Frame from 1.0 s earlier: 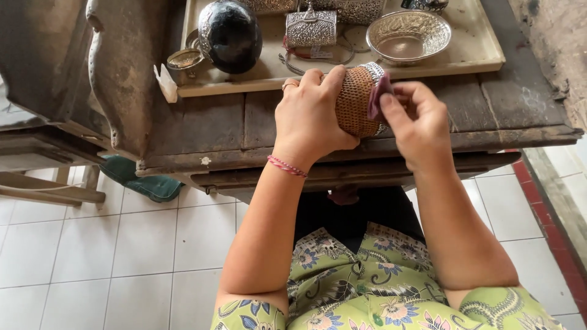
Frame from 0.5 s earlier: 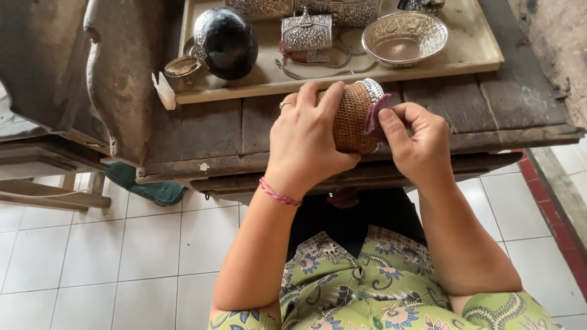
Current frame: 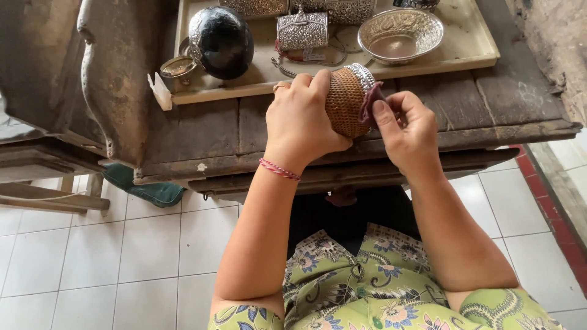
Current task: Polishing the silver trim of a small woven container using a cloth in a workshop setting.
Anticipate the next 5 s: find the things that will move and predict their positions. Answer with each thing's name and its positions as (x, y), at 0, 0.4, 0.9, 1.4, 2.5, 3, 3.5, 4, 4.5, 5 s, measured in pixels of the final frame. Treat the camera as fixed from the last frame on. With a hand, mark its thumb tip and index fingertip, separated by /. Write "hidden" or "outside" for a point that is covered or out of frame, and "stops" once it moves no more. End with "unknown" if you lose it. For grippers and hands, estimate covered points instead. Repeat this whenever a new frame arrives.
woven container with silver trim: (349, 101) (350, 103) (349, 102) (347, 98) (347, 96) (356, 117) (362, 107) (360, 109) stops
purple polishing cloth: (371, 104) (366, 79) (365, 81) (366, 91) (370, 99) (383, 132) (384, 116) (382, 110) (378, 104) (377, 91)
left hand: (344, 146)/(325, 87) (349, 145)/(328, 80) (346, 146)/(325, 90) (347, 141)/(322, 91) (351, 136)/(331, 78) (362, 161)/(342, 77) (369, 152)/(349, 77) (368, 154)/(347, 77) (363, 154)/(347, 78) (361, 157)/(346, 80)
right hand: (380, 102)/(379, 109) (371, 80)/(387, 62) (371, 79)/(382, 70) (377, 88)/(372, 109) (381, 100)/(374, 112) (394, 133)/(388, 133) (392, 120)/(385, 123) (387, 109)/(384, 113) (385, 105)/(383, 117) (379, 85)/(378, 107)

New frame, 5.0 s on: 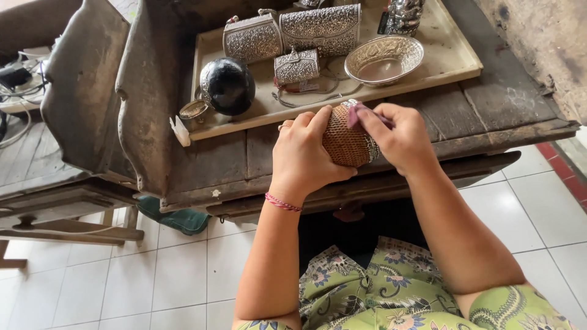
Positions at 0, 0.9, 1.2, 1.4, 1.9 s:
purple polishing cloth: (357, 116) (359, 118) (370, 141) (362, 122) (366, 130)
right hand: (358, 110)/(361, 129) (364, 116)/(371, 106) (373, 144)/(379, 135) (368, 122)/(374, 115) (367, 128)/(368, 138)

